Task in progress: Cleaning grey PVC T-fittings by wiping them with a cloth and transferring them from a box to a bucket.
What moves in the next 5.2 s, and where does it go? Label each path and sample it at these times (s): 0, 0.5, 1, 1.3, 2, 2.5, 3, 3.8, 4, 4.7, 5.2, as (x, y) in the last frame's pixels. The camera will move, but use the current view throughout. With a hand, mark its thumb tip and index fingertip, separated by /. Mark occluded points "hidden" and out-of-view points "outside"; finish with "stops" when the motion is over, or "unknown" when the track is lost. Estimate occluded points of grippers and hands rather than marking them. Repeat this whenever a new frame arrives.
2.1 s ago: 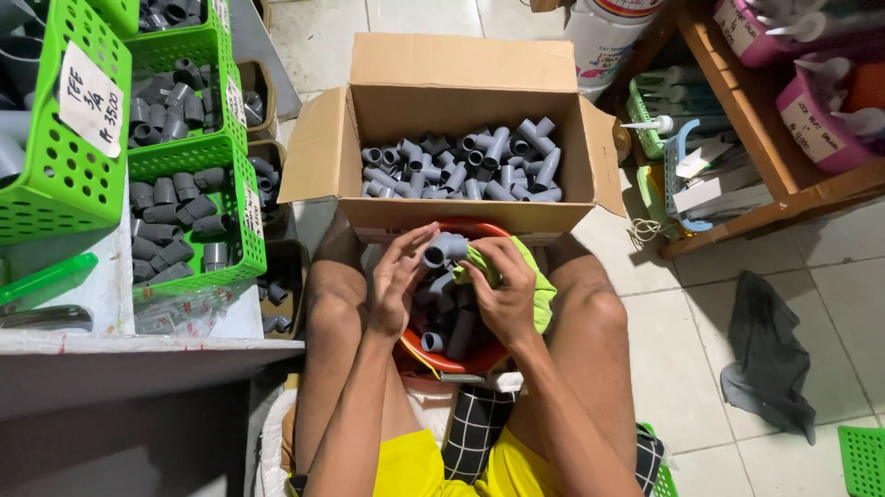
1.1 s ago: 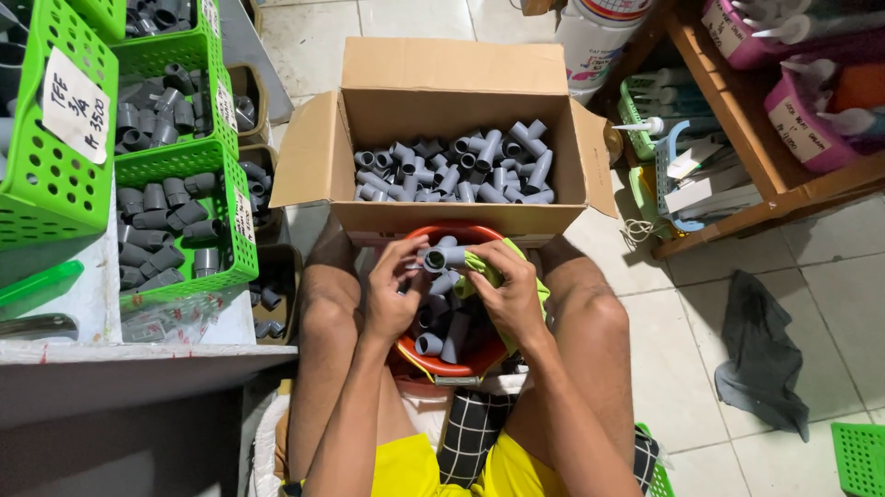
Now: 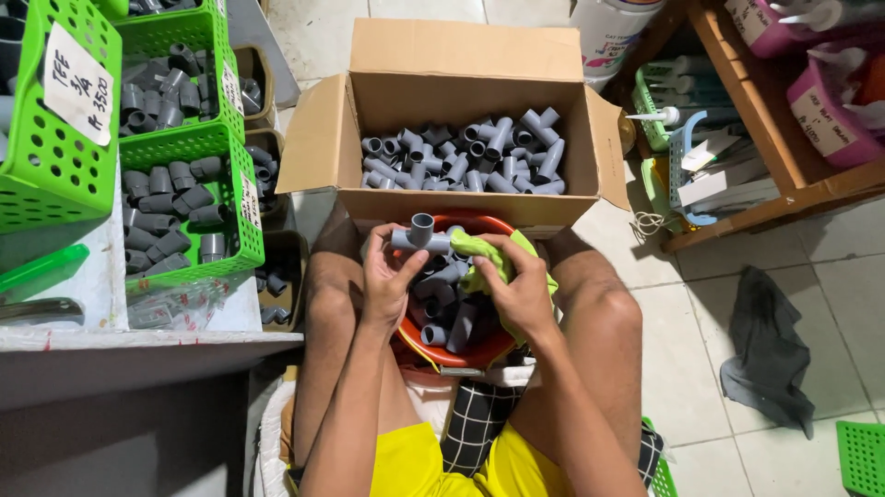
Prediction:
lime green cloth: (506, 258) (525, 272) (527, 272) (523, 273) (528, 269) (524, 271) (523, 265) (525, 263) (524, 262) (525, 264) (518, 260)
grey PVC T-fitting: (420, 237) (423, 240) (434, 249) (432, 247) (436, 249) (436, 252) (443, 258) (445, 259) (444, 250) (444, 251) (416, 235)
left hand: (430, 255)/(406, 228) (435, 256)/(410, 234) (441, 266)/(423, 241) (438, 264)/(421, 236) (444, 268)/(427, 240) (442, 270)/(425, 242) (448, 269)/(436, 244) (453, 272)/(452, 251) (432, 256)/(434, 249) (442, 264)/(433, 243) (417, 247)/(405, 215)
right hand: (479, 263)/(473, 241) (461, 264)/(452, 249) (463, 264)/(464, 252) (463, 262)/(475, 240) (467, 266)/(465, 250) (458, 272)/(459, 250) (479, 264)/(466, 255) (474, 272)/(469, 252) (479, 265)/(468, 246) (474, 271)/(466, 252) (527, 242)/(527, 216)

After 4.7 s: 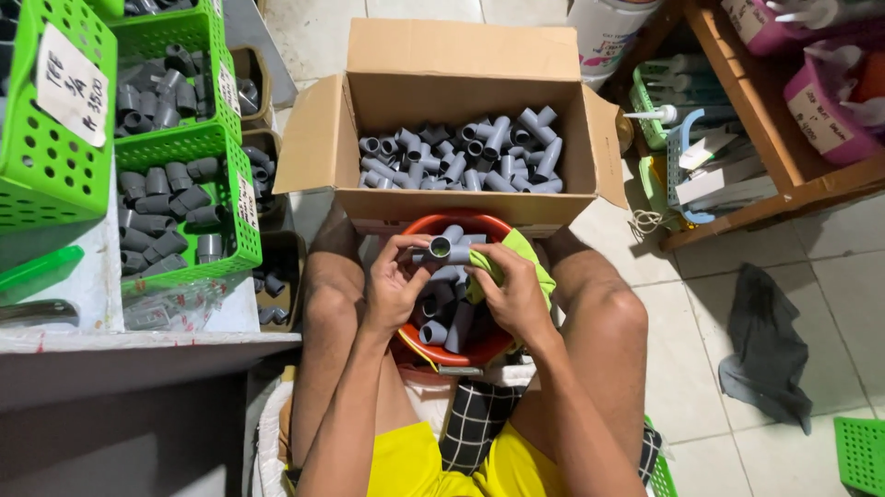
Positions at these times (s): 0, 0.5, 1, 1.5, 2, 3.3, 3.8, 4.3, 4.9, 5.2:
grey PVC T-fitting: (441, 251) (413, 235) (422, 246) (426, 239) (438, 248) (451, 264) (431, 247) (433, 256) (427, 244) (436, 258)
left hand: (439, 264)/(431, 244) (415, 247)/(402, 216) (431, 256)/(423, 237) (428, 261)/(416, 225) (449, 273)/(442, 231) (459, 287)/(447, 229) (439, 265)/(428, 219) (444, 275)/(419, 235) (426, 255)/(405, 240) (442, 270)/(419, 241)
right hand: (471, 272)/(463, 252) (525, 242)/(525, 216) (444, 272)/(440, 247) (447, 275)/(437, 253) (458, 268)/(444, 247) (471, 263)/(461, 237) (457, 273)/(443, 253) (463, 261)/(457, 238) (442, 277)/(439, 251) (468, 258)/(466, 232)

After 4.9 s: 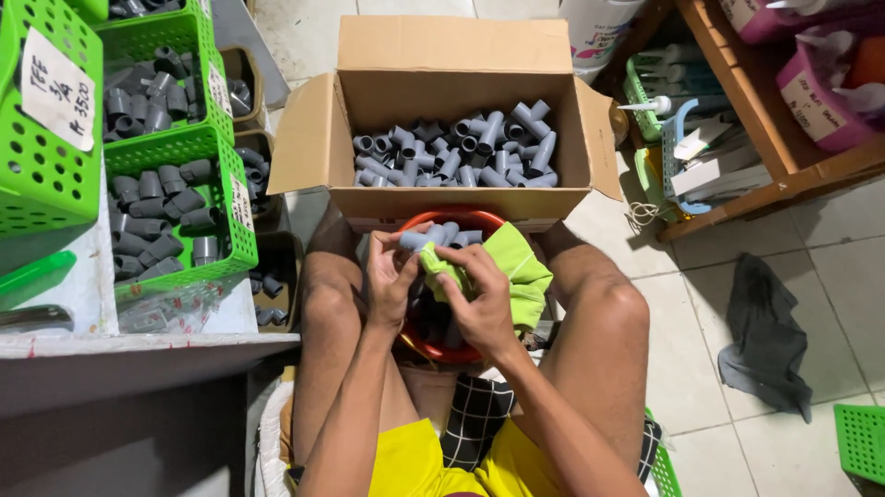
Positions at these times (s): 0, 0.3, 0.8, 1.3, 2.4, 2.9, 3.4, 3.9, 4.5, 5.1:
lime green cloth: (513, 266) (518, 265) (517, 264) (603, 255) (587, 251) (580, 251) (548, 274) (532, 276) (523, 268) (538, 276)
grey PVC T-fitting: (422, 243) (431, 256) (431, 247) (400, 235) (451, 166) hidden hidden hidden hidden hidden
grey PVC T-fitting: hidden hidden hidden hidden hidden (445, 272) (456, 254) (447, 256) (455, 265) (456, 260)
left hand: (421, 253)/(400, 239) (437, 268)/(414, 239) (428, 267)/(411, 255) (397, 242)/(386, 221) (449, 174)/(438, 191) (461, 265)/(448, 241) (466, 278)/(456, 250) (454, 275)/(441, 247) (463, 288)/(455, 261) (463, 287)/(453, 261)
right hand: (437, 276)/(434, 250) (463, 256)/(461, 230) (451, 263)/(445, 241) (682, 218)/(690, 207) (647, 205)/(648, 195) (617, 208)/(616, 200) (486, 258)/(480, 236) (464, 277)/(464, 258) (478, 271)/(469, 260) (473, 265)/(472, 261)

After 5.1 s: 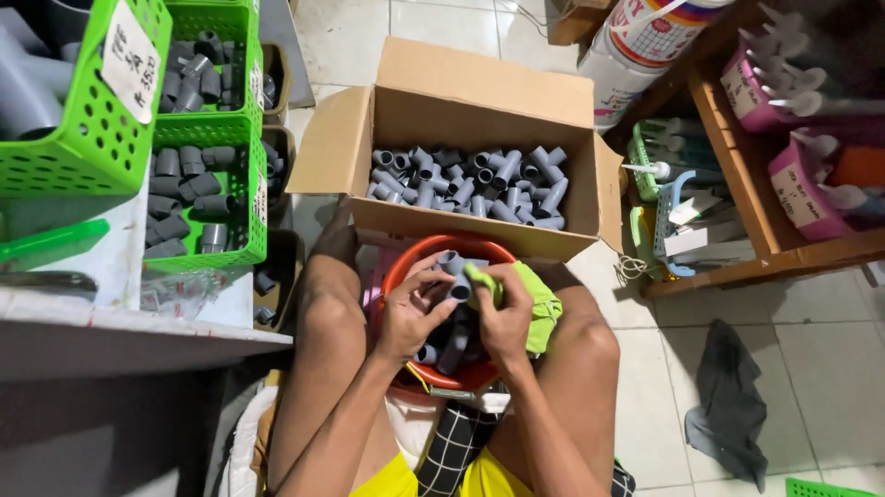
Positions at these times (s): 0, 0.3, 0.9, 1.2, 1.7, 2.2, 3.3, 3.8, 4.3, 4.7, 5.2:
lime green cloth: (532, 301) (529, 295) (528, 300) (530, 298) (529, 298) (527, 297) (528, 297) (525, 295) (520, 292) (509, 289) (511, 277)
grey PVC T-fitting: (458, 276) (456, 288) (452, 273) (455, 275) (459, 273) (460, 276) (461, 282) (466, 286) (471, 289) (466, 246) (468, 263)
left hand: (461, 303)/(455, 277) (453, 307)/(452, 284) (456, 295)/(447, 256) (453, 295)/(449, 253) (452, 293)/(452, 255) (454, 295)/(453, 249) (454, 301)/(454, 251) (459, 309)/(458, 259) (469, 319)/(463, 258) (460, 267)/(462, 217) (471, 288)/(471, 232)
right hand: (473, 283)/(473, 278) (481, 283)/(478, 274) (469, 290)/(467, 275) (474, 284)/(471, 268) (476, 289)/(476, 276) (475, 288)/(476, 277) (478, 285)/(477, 273) (482, 290)/(481, 278) (490, 307)/(489, 286) (489, 267)/(478, 245) (489, 264)/(478, 249)

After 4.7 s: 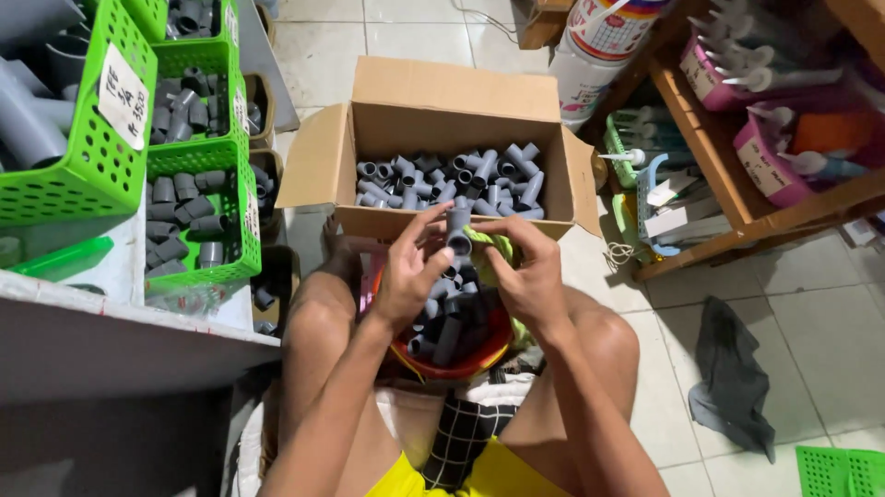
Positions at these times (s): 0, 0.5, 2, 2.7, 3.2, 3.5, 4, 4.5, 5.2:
lime green cloth: (503, 269) (505, 258) (483, 262) (492, 267) (497, 266) (499, 270) (520, 277) (487, 254) (521, 270)
grey PVC T-fitting: (458, 231) (462, 248) (444, 232) (450, 234) (456, 235) (443, 229) (443, 233) (454, 236) (469, 247)
left hand: (453, 252)/(451, 204) (467, 272)/(462, 218) (451, 259)/(430, 210) (461, 260)/(446, 206) (478, 270)/(448, 204) (466, 259)/(432, 199) (463, 259)/(431, 206) (471, 262)/(453, 221) (491, 287)/(471, 213)
right hand: (482, 250)/(469, 228) (483, 247)/(469, 234) (468, 255)/(465, 236) (471, 259)/(466, 240) (477, 244)/(474, 228) (467, 256)/(466, 241) (462, 255)/(470, 251) (485, 229)/(480, 228) (490, 236)/(484, 234)

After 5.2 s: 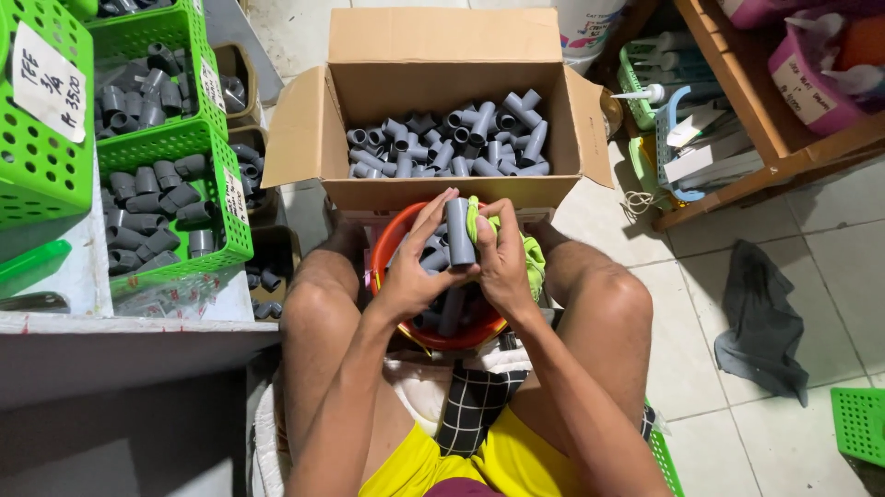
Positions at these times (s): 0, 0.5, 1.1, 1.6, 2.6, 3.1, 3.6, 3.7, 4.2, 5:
lime green cloth: (517, 253) (522, 258) (509, 248) (519, 258) (477, 236) (480, 254) (473, 238) (472, 237) (470, 238) (485, 238)
grey PVC T-fitting: (459, 232) (459, 233) (439, 250) (454, 232) (423, 220) (432, 220) (428, 214) (428, 214) (430, 216) (437, 216)
left hand: (483, 273)/(459, 195) (460, 249)/(458, 218) (449, 262)/(452, 245) (449, 249)/(456, 219) (428, 233)/(421, 195) (432, 234)/(419, 189) (428, 223)/(416, 181) (428, 223)/(415, 181) (432, 227)/(414, 183) (411, 215)/(420, 211)
right hand: (481, 218)/(476, 216) (479, 216)/(468, 231) (464, 230)/(468, 223) (474, 214)/(466, 235) (470, 223)/(462, 209) (463, 239)/(460, 228) (466, 224)/(478, 207) (463, 226)/(472, 213) (467, 228)/(469, 207) (463, 228)/(459, 211)

